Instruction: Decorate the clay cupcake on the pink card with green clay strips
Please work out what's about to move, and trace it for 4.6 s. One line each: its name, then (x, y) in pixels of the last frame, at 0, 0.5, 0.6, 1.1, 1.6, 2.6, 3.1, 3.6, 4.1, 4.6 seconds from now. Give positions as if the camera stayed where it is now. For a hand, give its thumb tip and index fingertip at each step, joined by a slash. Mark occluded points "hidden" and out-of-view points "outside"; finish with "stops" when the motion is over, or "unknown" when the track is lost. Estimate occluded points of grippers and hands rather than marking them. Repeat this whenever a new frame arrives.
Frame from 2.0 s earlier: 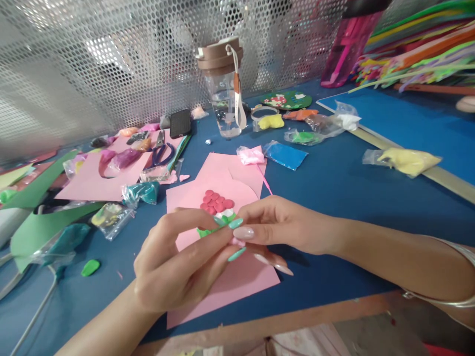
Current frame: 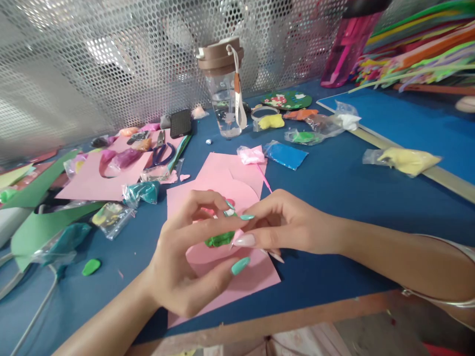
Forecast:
small piece of light pink clay: (237, 236) (248, 258) (246, 252) (247, 232) (243, 233) (246, 235) (235, 219) (235, 224) (237, 226) (236, 220)
left hand: (234, 254)/(251, 226) (246, 265)/(263, 257) (244, 259)/(259, 252) (236, 236)/(248, 226) (235, 237)/(249, 231) (239, 239)/(249, 235) (229, 224)/(234, 218) (231, 226)/(243, 216) (236, 227)/(244, 216) (235, 230)/(232, 211)
right hand: (237, 247)/(233, 251) (247, 261)/(265, 274) (247, 256)/(260, 269) (256, 230)/(254, 238) (250, 230)/(258, 233) (251, 230)/(265, 236) (234, 222)/(255, 246) (234, 233)/(237, 241) (231, 247)/(230, 242) (233, 240)/(236, 239)

